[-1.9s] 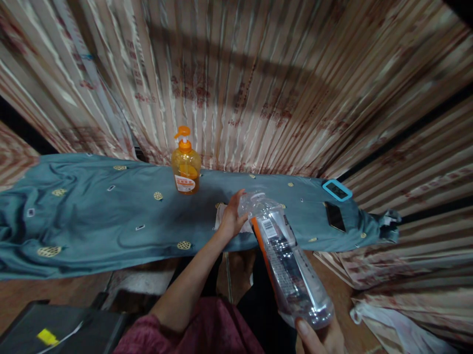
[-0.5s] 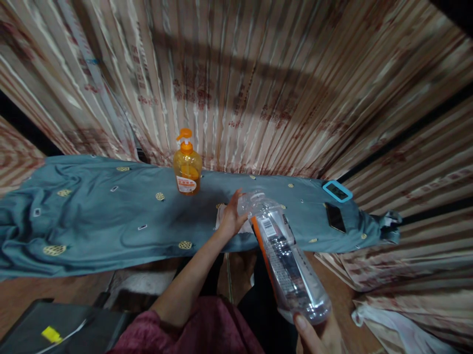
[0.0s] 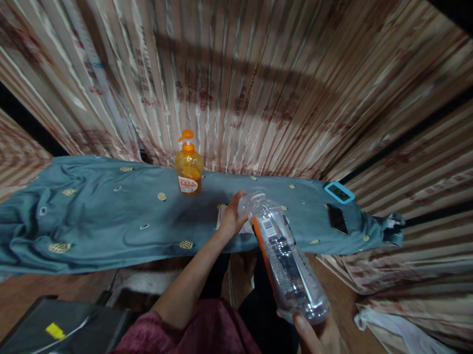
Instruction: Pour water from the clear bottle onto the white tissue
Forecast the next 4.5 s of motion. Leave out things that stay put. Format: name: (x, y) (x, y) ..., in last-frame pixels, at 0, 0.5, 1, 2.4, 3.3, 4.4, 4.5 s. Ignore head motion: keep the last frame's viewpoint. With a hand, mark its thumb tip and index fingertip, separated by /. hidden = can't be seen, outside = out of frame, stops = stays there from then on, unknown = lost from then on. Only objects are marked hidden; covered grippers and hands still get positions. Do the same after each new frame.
left hand: (251, 213)/(245, 193) (253, 212)/(245, 193) (253, 212)/(245, 193) (252, 212)/(245, 192) (253, 212)/(245, 191) (247, 220)/(238, 200) (246, 220)/(239, 202)

